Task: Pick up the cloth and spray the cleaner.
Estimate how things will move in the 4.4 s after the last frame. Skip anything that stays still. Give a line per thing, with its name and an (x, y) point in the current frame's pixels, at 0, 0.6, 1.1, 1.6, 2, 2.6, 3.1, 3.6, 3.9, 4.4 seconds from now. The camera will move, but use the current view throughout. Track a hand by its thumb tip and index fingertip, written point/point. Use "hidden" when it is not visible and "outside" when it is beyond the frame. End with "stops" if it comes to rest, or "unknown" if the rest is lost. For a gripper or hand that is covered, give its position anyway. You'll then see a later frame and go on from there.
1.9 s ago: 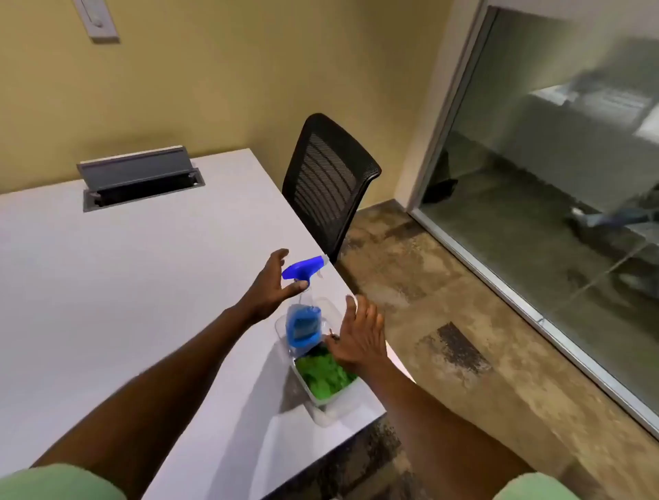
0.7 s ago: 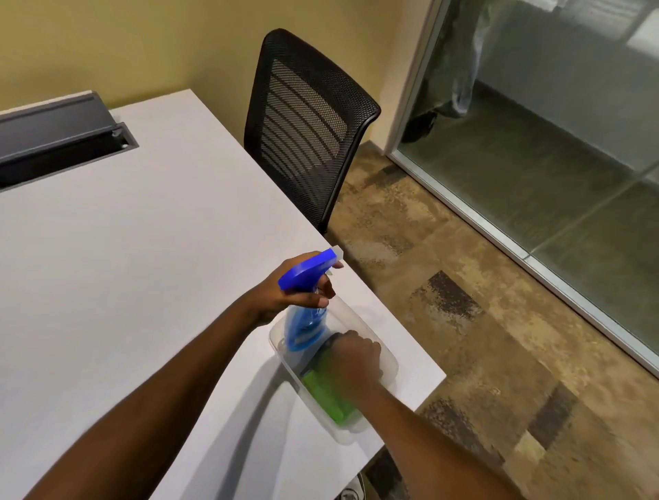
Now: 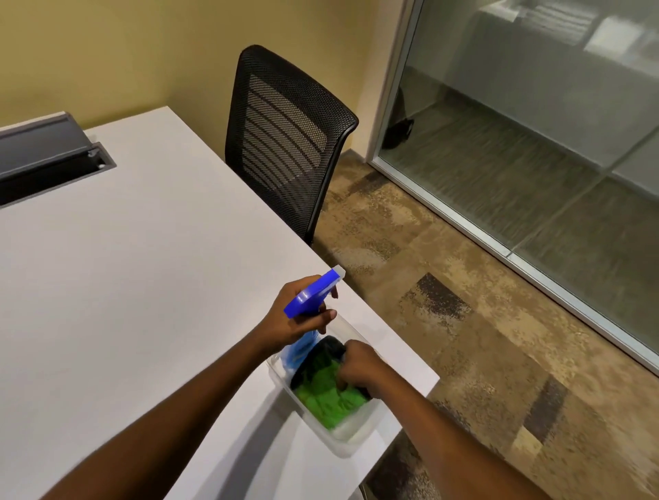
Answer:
blue spray bottle: (304, 332) (322, 332) (342, 420) (340, 462) (334, 470) (351, 481) (367, 482) (353, 473) (369, 482) (388, 403)
green and grey cloth: (326, 387) (367, 352) (440, 321) (450, 326) (447, 322) (447, 317) stops
left hand: (335, 309)/(332, 301) (359, 291)/(355, 282) (402, 356)/(396, 332) (409, 367)/(384, 357) (404, 370)/(381, 355) (418, 365)/(394, 346) (419, 355)/(404, 344) (406, 346)/(385, 329) (395, 345)/(398, 319) (363, 322)/(377, 299)
right hand: (337, 386)/(341, 363) (379, 361)/(375, 340) (433, 336)/(433, 303) (444, 343)/(447, 311) (439, 338)/(446, 306) (436, 332)/(447, 297) (437, 331)/(447, 295) (435, 328)/(446, 291) (433, 328)/(442, 291) (441, 332)/(454, 297)

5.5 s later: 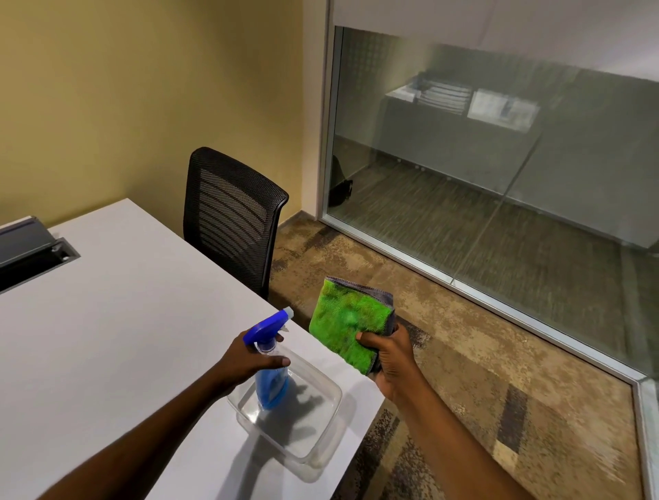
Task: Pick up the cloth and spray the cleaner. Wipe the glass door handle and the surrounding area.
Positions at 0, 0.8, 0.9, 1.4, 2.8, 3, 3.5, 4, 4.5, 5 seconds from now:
blue spray bottle: (271, 369) (317, 460) (317, 460) (317, 460) hidden hidden hidden hidden hidden hidden
green and grey cloth: (352, 323) (427, 318) (455, 321) outside hidden hidden hidden hidden hidden hidden
left hand: (287, 363)/(280, 333) (365, 362)/(335, 286) (397, 362)/(364, 283) outside unknown
right hand: (352, 339)/(357, 314) (424, 339)/(437, 310) (452, 345)/(467, 313) outside unknown

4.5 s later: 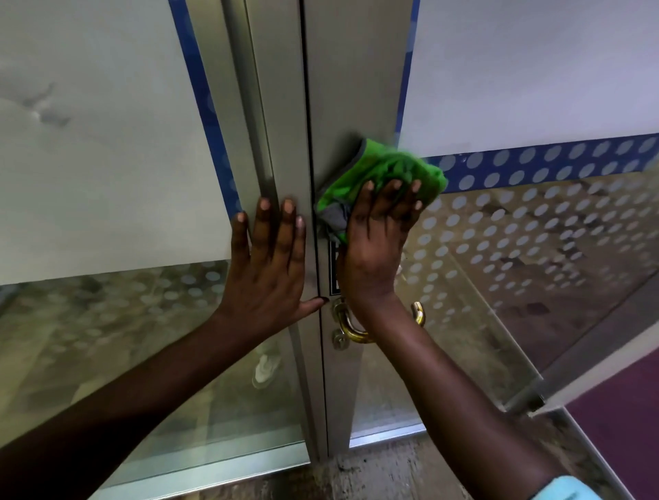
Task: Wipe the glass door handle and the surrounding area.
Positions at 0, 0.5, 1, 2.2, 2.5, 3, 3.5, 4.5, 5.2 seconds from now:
green and grey cloth: (378, 182) (395, 244) (374, 192) (387, 221) (384, 198) (389, 222) (382, 211) (437, 300) (350, 313)
left hand: (323, 290)/(292, 203) (326, 290)/(291, 203) (325, 292)/(292, 204) (324, 293)/(293, 205) (328, 291)/(294, 205) (328, 291)/(294, 205) (326, 289)/(295, 205) (318, 335)/(297, 244) (287, 328)/(296, 246)
right hand: (366, 212)/(377, 182) (395, 271)/(399, 241) (355, 218)/(355, 184) (363, 251)/(370, 210) (374, 226)/(399, 185) (374, 265)/(409, 213) (366, 237)/(375, 197) (434, 305)/(441, 279) (329, 359)/(330, 333)

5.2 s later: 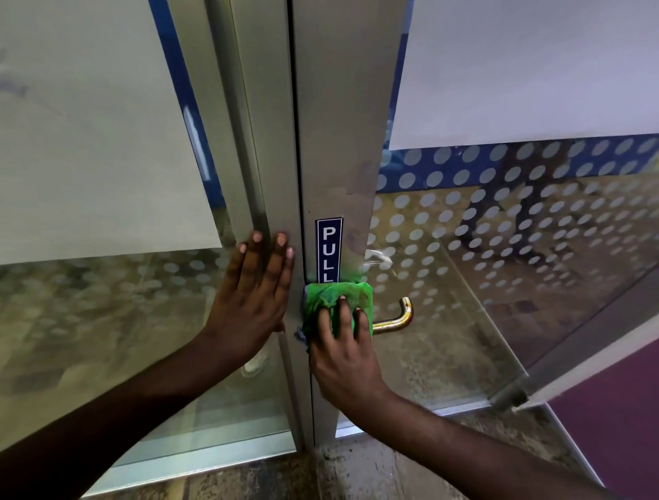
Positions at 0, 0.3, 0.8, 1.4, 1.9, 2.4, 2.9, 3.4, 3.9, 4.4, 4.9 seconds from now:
green and grey cloth: (338, 307) (339, 306) (356, 317) (395, 308) (426, 291) (413, 314) (450, 324) (343, 319) (410, 315) (399, 337) (364, 356)
left hand: (272, 320)/(282, 237) (278, 329)/(283, 236) (292, 313)/(280, 236) (302, 305)/(284, 237) (286, 326)/(281, 235) (287, 330)/(280, 236) (291, 322)/(280, 238) (278, 326)/(280, 237) (285, 321)/(279, 237) (285, 329)/(278, 237) (286, 331)/(276, 239)
right hand: (314, 353)/(317, 326) (330, 332)/(328, 325) (359, 342)/(359, 340) (406, 325)/(407, 330) (442, 307)/(440, 311) (410, 347)/(417, 290) (430, 338)/(447, 313) (337, 353)/(325, 335) (413, 330)/(403, 323) (388, 341)/(401, 313) (359, 370)/(359, 345)

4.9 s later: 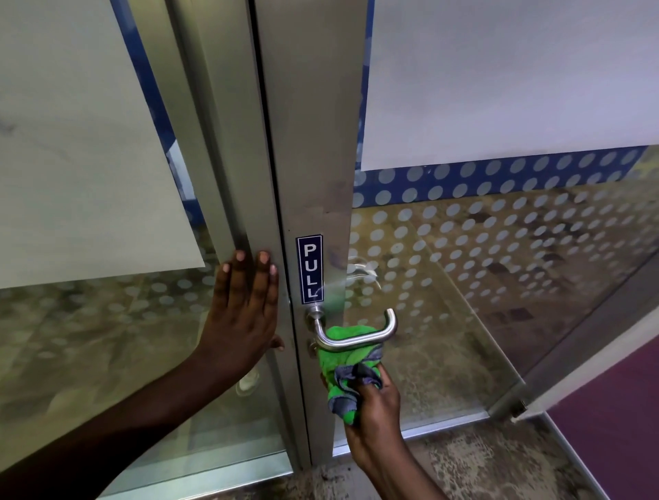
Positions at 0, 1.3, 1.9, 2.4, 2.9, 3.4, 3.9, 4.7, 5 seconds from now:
green and grey cloth: (350, 369) (332, 267) (343, 255) (348, 264) (358, 268) (353, 260) (340, 205) (341, 195) (371, 231)
left hand: (273, 347)/(260, 257) (278, 334)/(263, 259) (270, 337)/(263, 257) (269, 343)/(261, 255) (264, 347)/(259, 257) (274, 336)/(261, 260) (268, 348)/(261, 258) (266, 352)/(261, 258) (265, 354)/(258, 260)
right hand: (346, 384)/(345, 358) (328, 293)/(335, 270) (343, 284)/(334, 265) (348, 297)/(348, 275) (344, 305)/(345, 279) (349, 291)/(348, 272) (341, 241)/(338, 217) (336, 238)/(332, 202) (353, 273)/(357, 241)

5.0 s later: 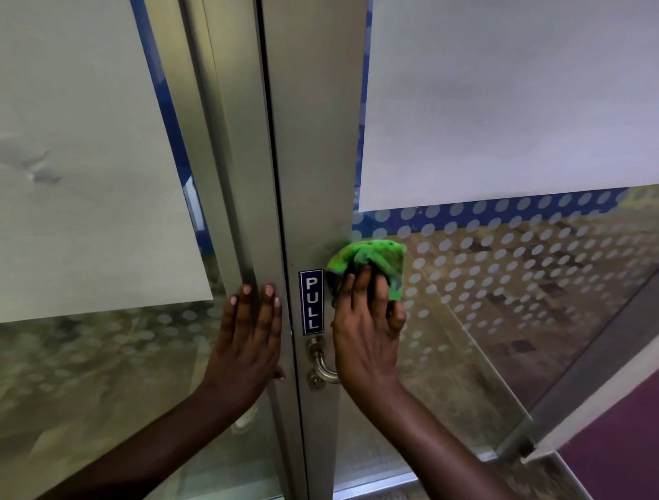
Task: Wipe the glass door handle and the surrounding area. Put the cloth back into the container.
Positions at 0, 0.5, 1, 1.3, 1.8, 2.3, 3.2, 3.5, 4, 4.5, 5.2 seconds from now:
green and grey cloth: (369, 265) (358, 297) (388, 346) (372, 365) (316, 366) (178, 374) hidden hidden hidden hidden hidden
left hand: (266, 386)/(262, 293) (264, 389)/(264, 292) (287, 393)/(274, 296) (289, 396)/(271, 301) (264, 398)/(237, 301) (117, 462)/(20, 356) unknown
right hand: (352, 305)/(355, 274) (350, 340)/(345, 312) (383, 374)/(403, 323) (371, 391)/(367, 350) (328, 381)/(321, 356) (182, 401)/(189, 361) unknown

